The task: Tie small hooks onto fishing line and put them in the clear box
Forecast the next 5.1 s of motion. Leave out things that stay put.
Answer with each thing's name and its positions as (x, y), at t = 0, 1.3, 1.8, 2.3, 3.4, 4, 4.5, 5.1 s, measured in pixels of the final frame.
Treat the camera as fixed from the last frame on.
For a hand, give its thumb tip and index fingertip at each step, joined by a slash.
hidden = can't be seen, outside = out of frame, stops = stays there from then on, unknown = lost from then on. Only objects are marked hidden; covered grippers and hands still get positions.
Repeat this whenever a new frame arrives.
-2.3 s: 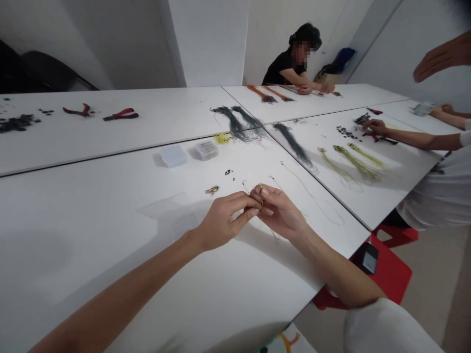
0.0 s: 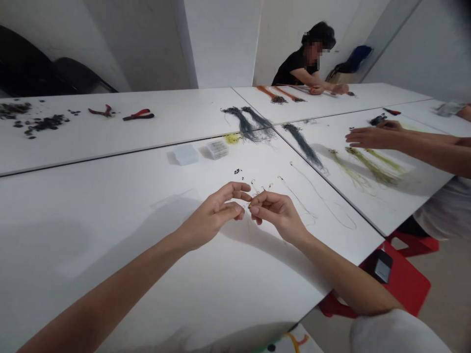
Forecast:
yellow-green fishing line rig: (251, 207) (246, 211) (245, 212) (247, 209) (245, 215) stops
left hand: (241, 206)/(251, 192) (254, 218)/(249, 200) (244, 206)/(245, 211) (242, 208)/(244, 211) (242, 210)/(244, 215) (237, 206)/(239, 210) (243, 212)/(242, 221) (240, 218)/(240, 226)
right hand: (253, 210)/(252, 210) (249, 215)/(250, 217) (247, 216)/(246, 215) (247, 212)/(251, 216) (247, 218)/(252, 223) (250, 219)/(255, 224) (248, 220)/(251, 222) (251, 213)/(250, 215)

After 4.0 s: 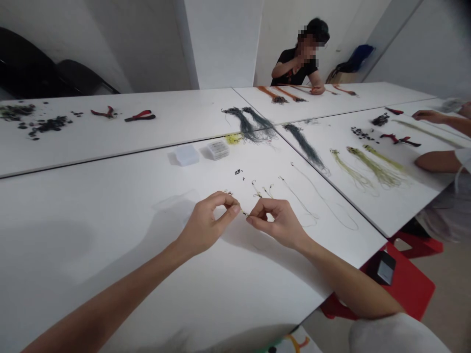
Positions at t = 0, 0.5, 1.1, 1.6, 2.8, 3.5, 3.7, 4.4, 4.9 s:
yellow-green fishing line rig: (246, 215) (246, 217) (248, 216) (245, 214) (243, 222) (236, 232) (236, 232) (236, 233) (236, 238)
small brass hook: (242, 211) hidden hidden (238, 213) hidden hidden hidden (231, 234) hidden
left hand: (238, 207)/(240, 211) (245, 213)/(244, 222) (241, 219)/(241, 227) (233, 213)/(234, 220) (238, 227)/(240, 235) (233, 231)/(236, 239) (234, 228)/(238, 235) (229, 231)/(229, 232) (234, 240)/(239, 241)
right hand: (252, 220)/(256, 225) (250, 221)/(252, 223) (252, 214)/(251, 216) (250, 216)/(251, 216) (244, 221)/(248, 224) (240, 232)/(236, 225) (239, 234)/(235, 236) (242, 235)/(242, 236) (236, 248)/(239, 251)

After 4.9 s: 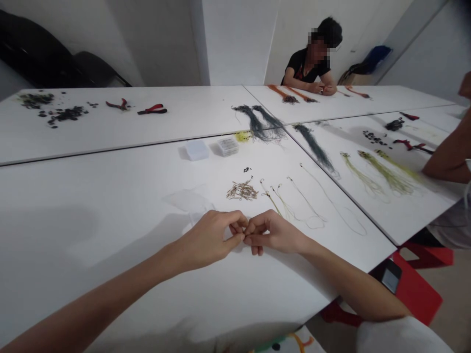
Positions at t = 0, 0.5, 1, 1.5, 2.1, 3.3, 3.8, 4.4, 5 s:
yellow-green fishing line rig: (245, 233) (245, 236) (245, 231) (246, 216) (250, 213) (255, 202) (261, 200) (259, 199) (263, 196)
left hand: (243, 234)/(248, 236) (243, 238)/(249, 238) (239, 231)/(246, 225) (245, 216)/(249, 221) (252, 210)/(254, 228) (249, 205)/(254, 200) (264, 205)/(269, 214) (260, 207)/(263, 217) (251, 215)/(248, 226)
right hand: (245, 243)/(248, 246) (248, 244)/(246, 248) (249, 234)/(248, 236) (251, 219)/(250, 222) (254, 215)/(252, 220) (260, 205)/(259, 206) (265, 198)/(262, 201) (262, 202)/(261, 201) (267, 196)/(265, 200)

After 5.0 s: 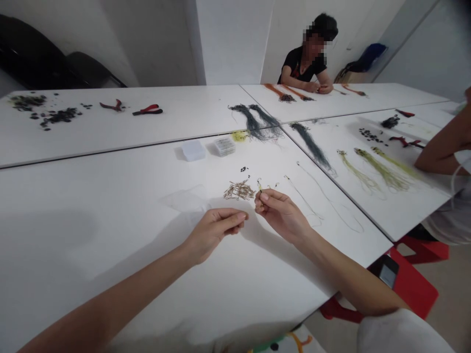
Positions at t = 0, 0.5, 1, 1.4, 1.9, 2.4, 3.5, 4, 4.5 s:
yellow-green fishing line rig: (259, 196) (252, 207) (250, 207) (253, 201) (255, 202) (253, 202) (252, 206) stops
left hand: (247, 215)/(245, 226) (254, 204)/(255, 209) (242, 197)/(244, 207) (244, 201)/(249, 203) (253, 209)/(260, 208) (251, 200)/(257, 201) (253, 207)/(261, 201) (251, 211)/(259, 208) (250, 210)/(257, 208)
right hand: (263, 196)/(261, 200) (253, 211)/(251, 213) (251, 212)/(252, 216) (256, 204)/(256, 206) (258, 202)/(258, 210) (256, 205)/(260, 214) (254, 211)/(256, 217) (255, 213)/(258, 222) (256, 214)/(258, 223)

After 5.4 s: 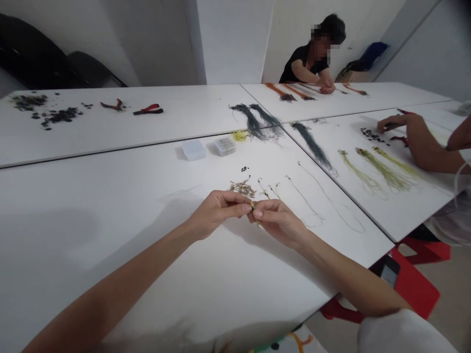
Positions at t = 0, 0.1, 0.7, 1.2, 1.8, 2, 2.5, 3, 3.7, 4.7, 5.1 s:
yellow-green fishing line rig: (252, 208) (252, 208) (246, 209) (233, 203) (218, 192) (217, 192) (222, 187) (222, 189) (224, 187) (214, 191) (219, 189)
left hand: (252, 209)/(254, 213) (252, 209)/(254, 213) (247, 211)/(249, 214) (232, 204)/(234, 206) (217, 191)/(220, 193) (215, 189)/(219, 191) (220, 192)/(231, 190) (224, 197)/(229, 202) (221, 196)/(230, 200) (214, 189)/(217, 191) (206, 182)/(211, 184)
right hand: (254, 215)/(256, 221) (255, 215)/(256, 220) (250, 219)/(253, 223) (238, 213)/(240, 215) (223, 203)/(223, 205) (223, 201)/(223, 202) (223, 184)/(223, 188) (224, 187)/(222, 192) (227, 181)/(226, 185) (219, 197)/(219, 199) (221, 194)/(221, 198)

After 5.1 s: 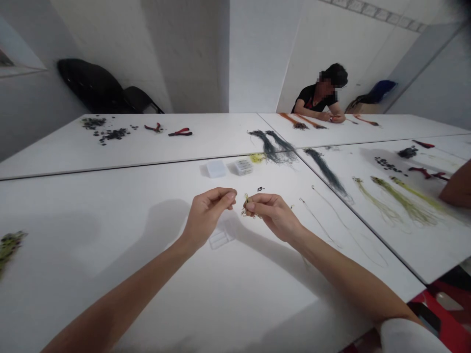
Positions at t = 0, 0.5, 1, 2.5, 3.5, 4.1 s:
yellow-green fishing line rig: (247, 203) (248, 201) (246, 201) (243, 205) (244, 214) (245, 212)
left hand: (236, 196)/(239, 198) (248, 211)/(252, 210) (250, 211)/(248, 222) (240, 201)/(244, 208) (238, 217)/(246, 226) (237, 215)/(244, 221)
right hand: (248, 207)/(247, 211) (250, 200)/(251, 205) (249, 202)/(249, 207) (247, 212)/(246, 215) (246, 224)/(247, 227) (246, 225)/(250, 214)

